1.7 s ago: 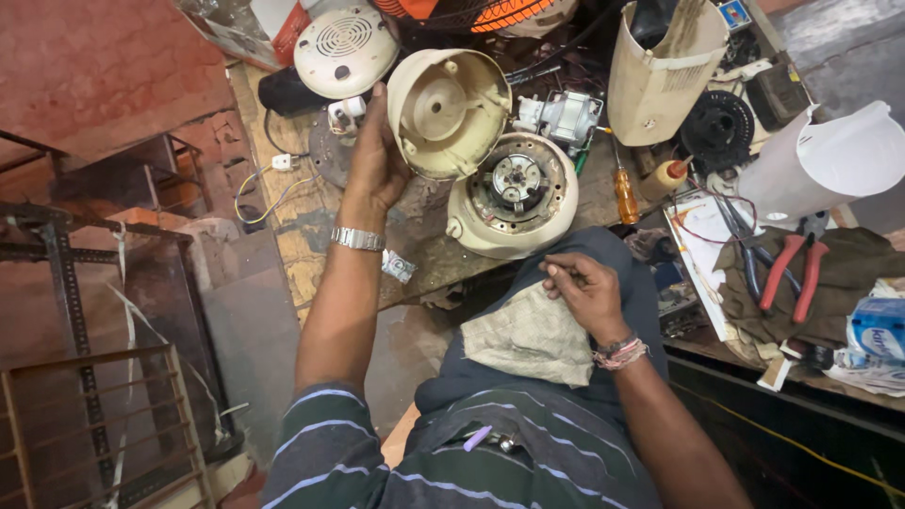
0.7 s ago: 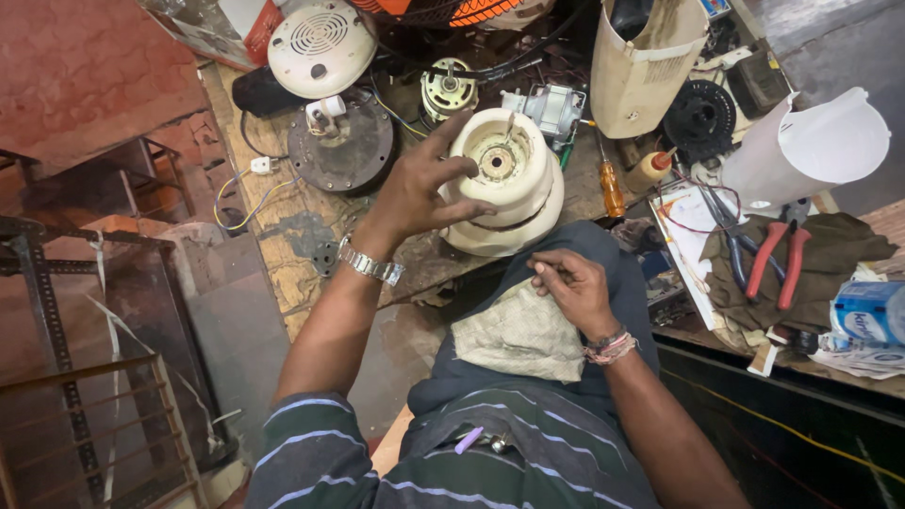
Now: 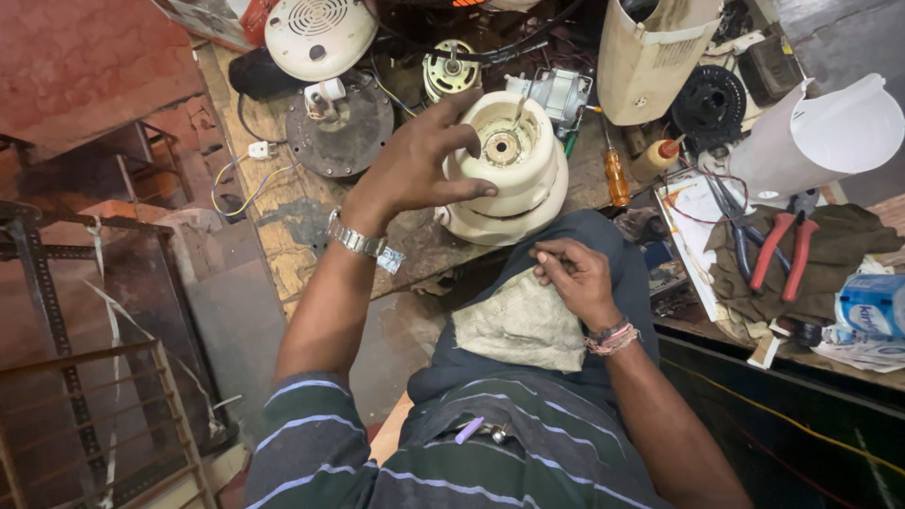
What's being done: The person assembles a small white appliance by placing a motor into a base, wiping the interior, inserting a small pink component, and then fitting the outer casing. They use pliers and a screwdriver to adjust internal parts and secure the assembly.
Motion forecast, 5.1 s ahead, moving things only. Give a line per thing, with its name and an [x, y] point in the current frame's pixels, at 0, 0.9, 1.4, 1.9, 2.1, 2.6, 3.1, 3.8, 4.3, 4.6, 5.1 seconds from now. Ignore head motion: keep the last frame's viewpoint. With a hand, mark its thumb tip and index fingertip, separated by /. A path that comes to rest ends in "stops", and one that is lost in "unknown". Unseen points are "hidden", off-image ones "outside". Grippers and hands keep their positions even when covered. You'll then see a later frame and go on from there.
cream upper casing: [505, 153] [496, 142] [504, 149] [506, 156] [504, 156] [500, 155] [484, 135] [444, 116] [491, 144] [506, 156] [513, 161]
left hand: [489, 193]/[471, 154] [486, 163]/[446, 142] [504, 182]/[460, 153] [512, 191]/[468, 169] [515, 192]/[471, 167] [511, 190]/[470, 166] [467, 151]/[433, 154] [397, 110]/[401, 138] [489, 179]/[450, 152] [511, 200]/[472, 174] [522, 204]/[482, 176]
right hand: [542, 255]/[538, 247] [560, 231]/[554, 210] [563, 200]/[544, 173] [516, 237]/[505, 226] [512, 243]/[497, 224] [536, 241]/[517, 220] [562, 206]/[560, 183] [560, 224]/[559, 203] [560, 226]/[557, 208] stops

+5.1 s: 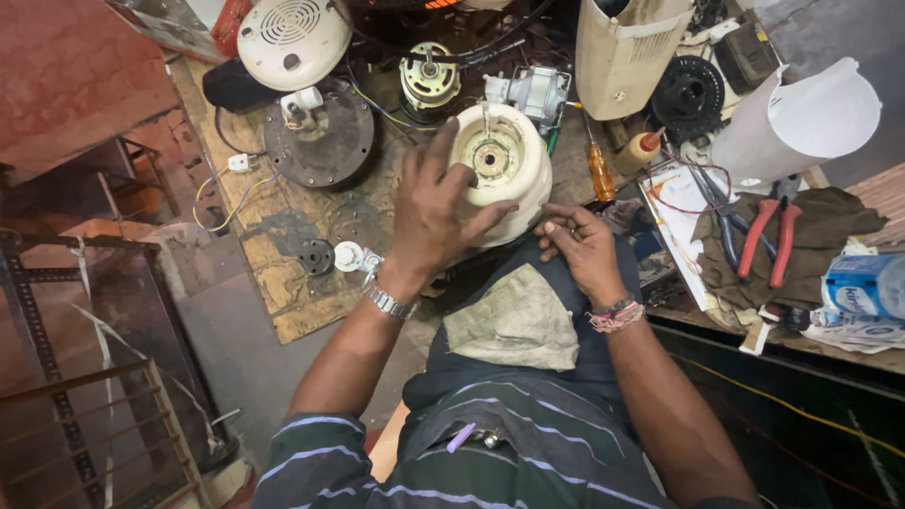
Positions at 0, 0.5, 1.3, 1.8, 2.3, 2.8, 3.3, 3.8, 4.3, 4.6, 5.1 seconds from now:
cream upper casing: [495, 163] [492, 162] [505, 161] [486, 160] [497, 164] [488, 163] [468, 169] [491, 172] [489, 169] [593, 92] [624, 87]
small black round fan disc: [315, 257] [315, 257] [315, 257] [315, 257] [315, 257] [315, 257] [315, 257] [315, 257] [322, 256] [322, 255] [486, 173]
left hand: [506, 205]/[465, 179] [500, 204]/[466, 174] [534, 188]/[513, 104] [399, 149]/[386, 129] [519, 194]/[490, 103] [471, 175]/[448, 97] [414, 156]/[431, 169] [440, 149]/[441, 165] [330, 258]/[316, 226] [333, 273]/[314, 240] [493, 200]/[480, 133]
right hand: [548, 226]/[543, 209] [547, 227]/[542, 210] [553, 208]/[558, 185] [547, 139]/[548, 97] [570, 201]/[579, 180] [557, 184]/[577, 149] [453, 195]/[456, 110] [477, 196]/[479, 123] [484, 209]/[476, 114] [565, 145]/[634, 23] [598, 145]/[713, 16]

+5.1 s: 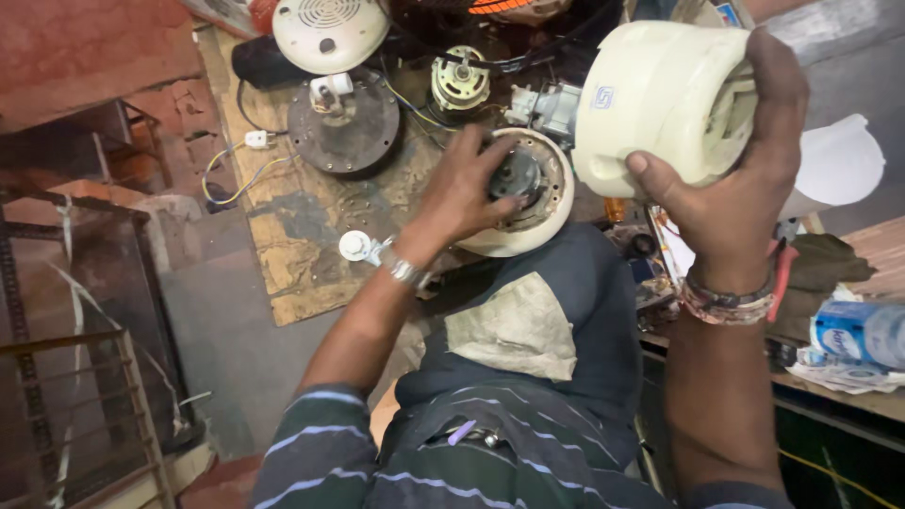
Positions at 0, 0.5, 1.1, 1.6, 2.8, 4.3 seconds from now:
cream upper casing: [662, 110] [638, 129] [632, 135] [509, 170] stops
left hand: [509, 206]/[506, 140] [525, 203]/[520, 140] [519, 207]/[522, 142] [475, 231]/[441, 141] [522, 222]/[493, 113] [514, 221]/[511, 115]
right hand: [630, 163]/[756, 55] [609, 172]/[719, 69] [602, 173]/[699, 73] [498, 214]/[510, 117] [595, 184]/[614, 159] [559, 221]/[563, 196]

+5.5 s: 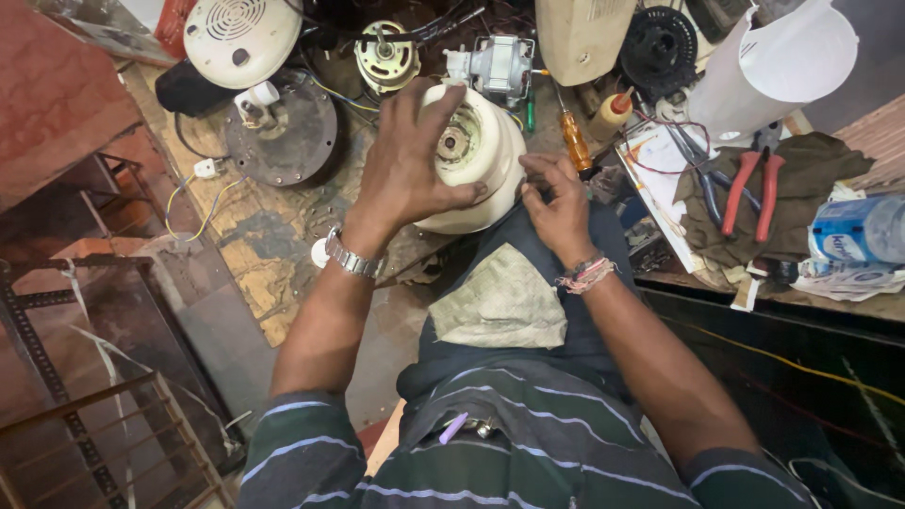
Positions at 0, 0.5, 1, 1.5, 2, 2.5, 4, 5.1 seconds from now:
cream appliance base with motor: [475, 209] [475, 209] [475, 209] [475, 209] [475, 209] [475, 209] [475, 209] [423, 212]
left hand: [476, 193]/[459, 87] [479, 195]/[464, 94] [483, 197]/[429, 87] [443, 116]/[445, 93] [439, 112]/[441, 86] [363, 181]/[369, 179] [387, 148]/[411, 152] [405, 194]/[414, 197]
right hand: [526, 187]/[523, 159] [527, 187]/[524, 159] [479, 134]/[483, 83] [485, 132]/[482, 91] [473, 143]/[481, 72] [529, 96]/[526, 53] [463, 200]/[409, 115] [478, 202]/[419, 123]

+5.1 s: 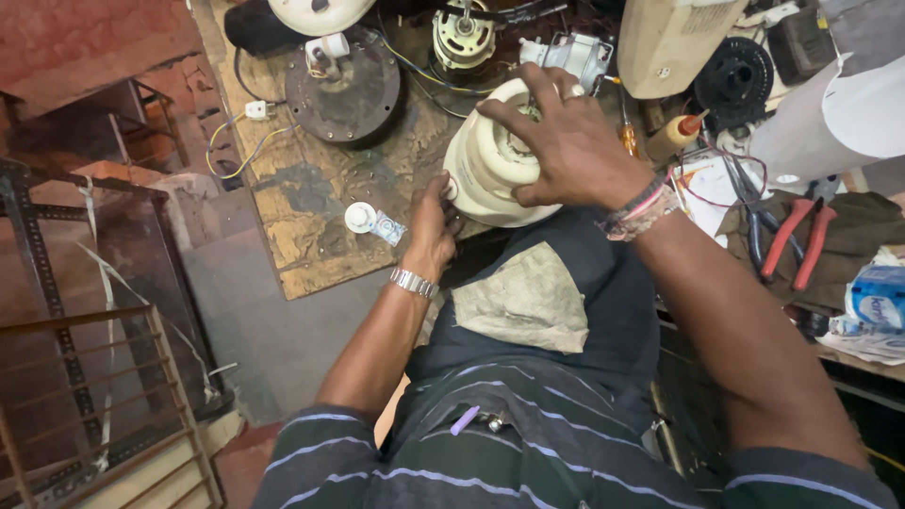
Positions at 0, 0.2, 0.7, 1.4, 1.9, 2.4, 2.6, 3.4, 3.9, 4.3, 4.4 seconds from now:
cream upper casing: [509, 146] [531, 132] [625, 132] [629, 137] [616, 178] [547, 155] [534, 162] hidden hidden hidden hidden
cream appliance base with motor: [478, 189] [479, 176] [510, 139] [509, 136] [516, 122] [471, 89] [460, 80] [518, 130] [510, 118] [516, 147] [517, 144]
left hand: [445, 175]/[452, 180] [441, 172]/[446, 172] [472, 148]/[483, 137] [493, 147]/[517, 127] [494, 180]/[509, 150] [461, 181]/[469, 160] [487, 193]/[495, 166] [523, 252]/[525, 246] [443, 144]/[450, 109] [437, 202]/[460, 163] [437, 202]/[459, 161]
right hand: [525, 194]/[486, 103] [549, 191]/[523, 94] [638, 186]/[644, 64] [648, 199]/[661, 67] [609, 241]/[641, 127] [527, 206]/[565, 101] [507, 200]/[537, 100] [626, 108]/[606, 93] [597, 114]/[565, 114] [601, 162]/[564, 160] [604, 158]/[565, 153]

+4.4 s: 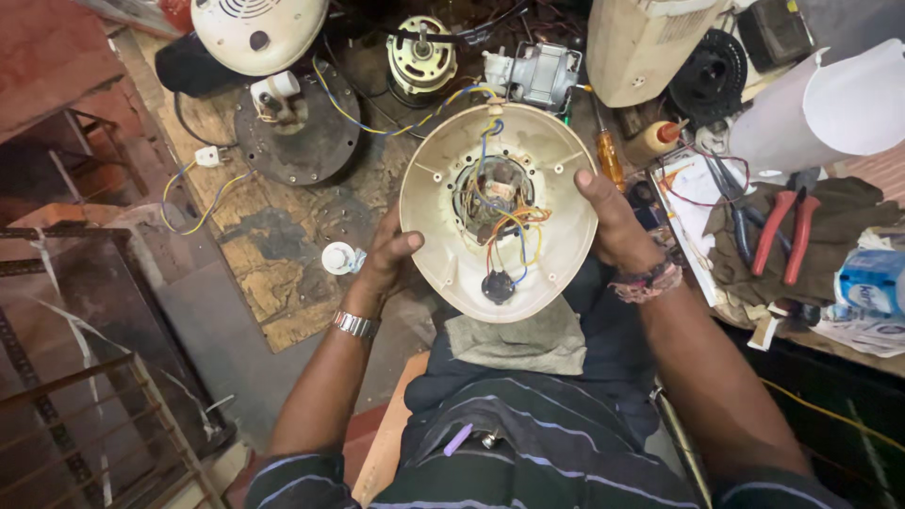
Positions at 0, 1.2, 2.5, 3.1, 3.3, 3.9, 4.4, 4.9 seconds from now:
cream appliance base with motor: [499, 209] [494, 175] [504, 183] [514, 199] [514, 200] [516, 200] [526, 193] [535, 218]
left hand: [417, 239]/[434, 186] [408, 202]/[433, 158] [418, 221]/[430, 158] [426, 243]/[430, 168] [426, 244]/[432, 167] [430, 243]/[431, 166] [443, 236]/[443, 162] [454, 259]/[446, 170]
right hand: [585, 174]/[543, 165] [580, 123]/[537, 110] [591, 156]/[552, 138] [601, 182]/[560, 160] [602, 183]/[563, 160] [604, 184]/[563, 161] [614, 174]/[567, 151] [624, 212]/[585, 174]

